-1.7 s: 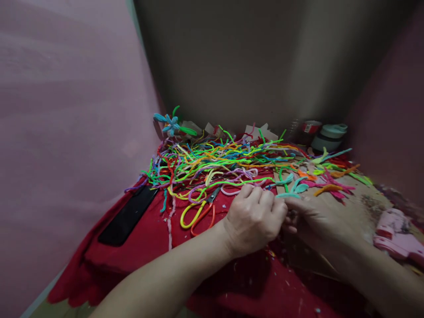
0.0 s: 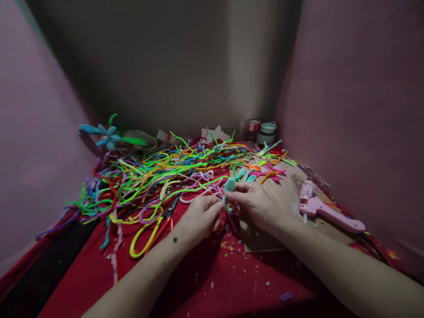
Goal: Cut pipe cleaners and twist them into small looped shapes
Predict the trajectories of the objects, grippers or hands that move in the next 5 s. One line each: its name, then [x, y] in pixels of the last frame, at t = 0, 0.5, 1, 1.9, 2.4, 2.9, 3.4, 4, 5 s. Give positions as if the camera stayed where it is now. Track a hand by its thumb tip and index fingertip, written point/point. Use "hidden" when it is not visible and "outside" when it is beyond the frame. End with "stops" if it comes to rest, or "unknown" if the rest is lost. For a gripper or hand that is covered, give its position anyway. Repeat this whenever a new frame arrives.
mint green looped pipe cleaner: [229, 186] [228, 169] [248, 168] [243, 175] stops
left hand: [227, 203]/[226, 215] [227, 183]/[221, 190] [245, 172]/[239, 184] [186, 173]/[184, 162] [167, 163]/[166, 165] [170, 154]/[170, 150] [176, 161]/[172, 164] [177, 158]/[173, 157] [169, 159]/[171, 154]
right hand: [223, 195]/[228, 198] [216, 214]/[230, 227] [215, 232]/[226, 233] [217, 235]/[229, 241] [217, 233]/[230, 243] [217, 230]/[229, 242] [219, 228]/[228, 241] [219, 227]/[225, 242] [208, 210]/[203, 220]

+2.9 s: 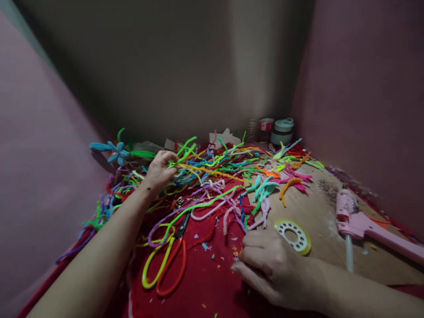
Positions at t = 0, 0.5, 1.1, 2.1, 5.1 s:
left hand: [178, 166]/[178, 161] [185, 171]/[182, 174] [186, 167]/[183, 166] [177, 172]/[179, 165] [107, 197]/[102, 204]
right hand: [237, 263]/[253, 278] [238, 260]/[251, 277] [239, 258]/[248, 278] [224, 243]/[218, 255] unknown

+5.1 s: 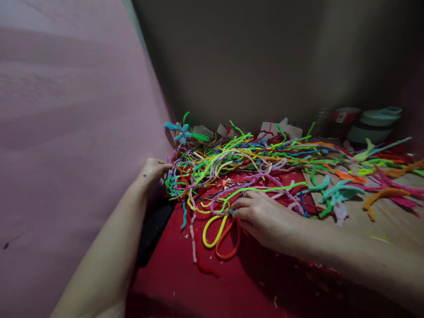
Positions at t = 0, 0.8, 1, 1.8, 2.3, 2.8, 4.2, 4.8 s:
lavender pipe cleaner: hidden hidden hidden hidden hidden [185, 156] [167, 154] [153, 232]
left hand: [174, 166]/[171, 171] [179, 136]/[179, 137] unknown

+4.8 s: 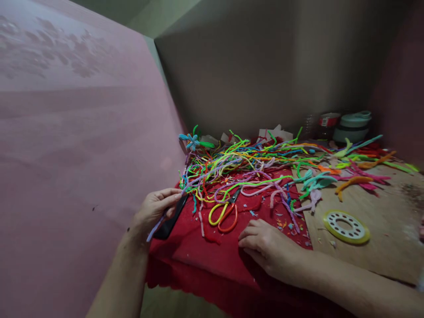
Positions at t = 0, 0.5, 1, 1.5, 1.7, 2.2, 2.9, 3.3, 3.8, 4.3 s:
lavender pipe cleaner: [174, 205] [175, 157] [182, 173] hidden hidden hidden hidden hidden hidden hidden
short green pipe cleaner: hidden hidden hidden [181, 179] [178, 173] [177, 173] [176, 173] [171, 157] [177, 214] hidden
left hand: [183, 195]/[185, 195] [173, 168]/[174, 171] [182, 167]/[179, 165] [184, 174]/[181, 171] [180, 171]/[178, 168] unknown
right hand: [245, 246]/[240, 255] [246, 240]/[239, 244] [244, 242]/[239, 248] [245, 243]/[239, 248] [246, 243]/[239, 249] [246, 241]/[243, 250] stops

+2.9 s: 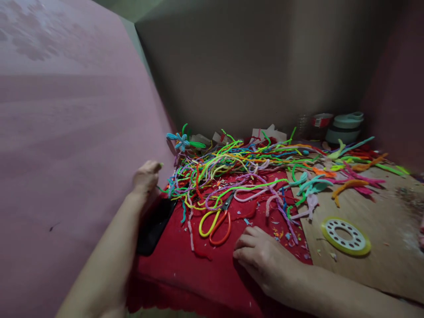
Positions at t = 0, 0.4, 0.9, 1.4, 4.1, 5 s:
short green pipe cleaner: [161, 178] [154, 161] [159, 232] hidden hidden hidden
left hand: [157, 169]/[159, 169] [151, 158]/[151, 157] [164, 217]/[162, 223] [179, 233]/[179, 232] unknown
right hand: [241, 259]/[237, 268] [241, 260]/[236, 267] [242, 262]/[239, 269] [241, 261]/[239, 266] [240, 155]/[231, 144] [251, 165]/[244, 170]

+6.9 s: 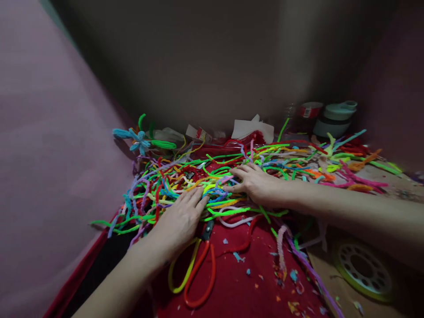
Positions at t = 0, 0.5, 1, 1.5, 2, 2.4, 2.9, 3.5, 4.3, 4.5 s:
neon yellow pipe cleaner: [210, 187] [210, 187] [203, 180] [204, 169] [190, 177] [193, 186] [154, 172] [221, 187] [227, 251] [237, 257]
left hand: [194, 214]/[209, 198] [200, 219]/[210, 200] [194, 218]/[206, 199] [200, 219]/[208, 200] [198, 193]/[191, 177] [191, 185]/[193, 174] [125, 169]/[133, 171] [156, 177]/[170, 176] [184, 195]/[193, 191] [184, 193]/[191, 189]
right hand: [241, 190]/[223, 190] [221, 174]/[212, 176] [215, 179]/[209, 182] [210, 174]/[209, 175] [198, 178]/[194, 177] [203, 181]/[199, 181] [215, 188]/[214, 186] [204, 175]/[188, 160] [257, 282]/[258, 312] [259, 276]/[255, 302]

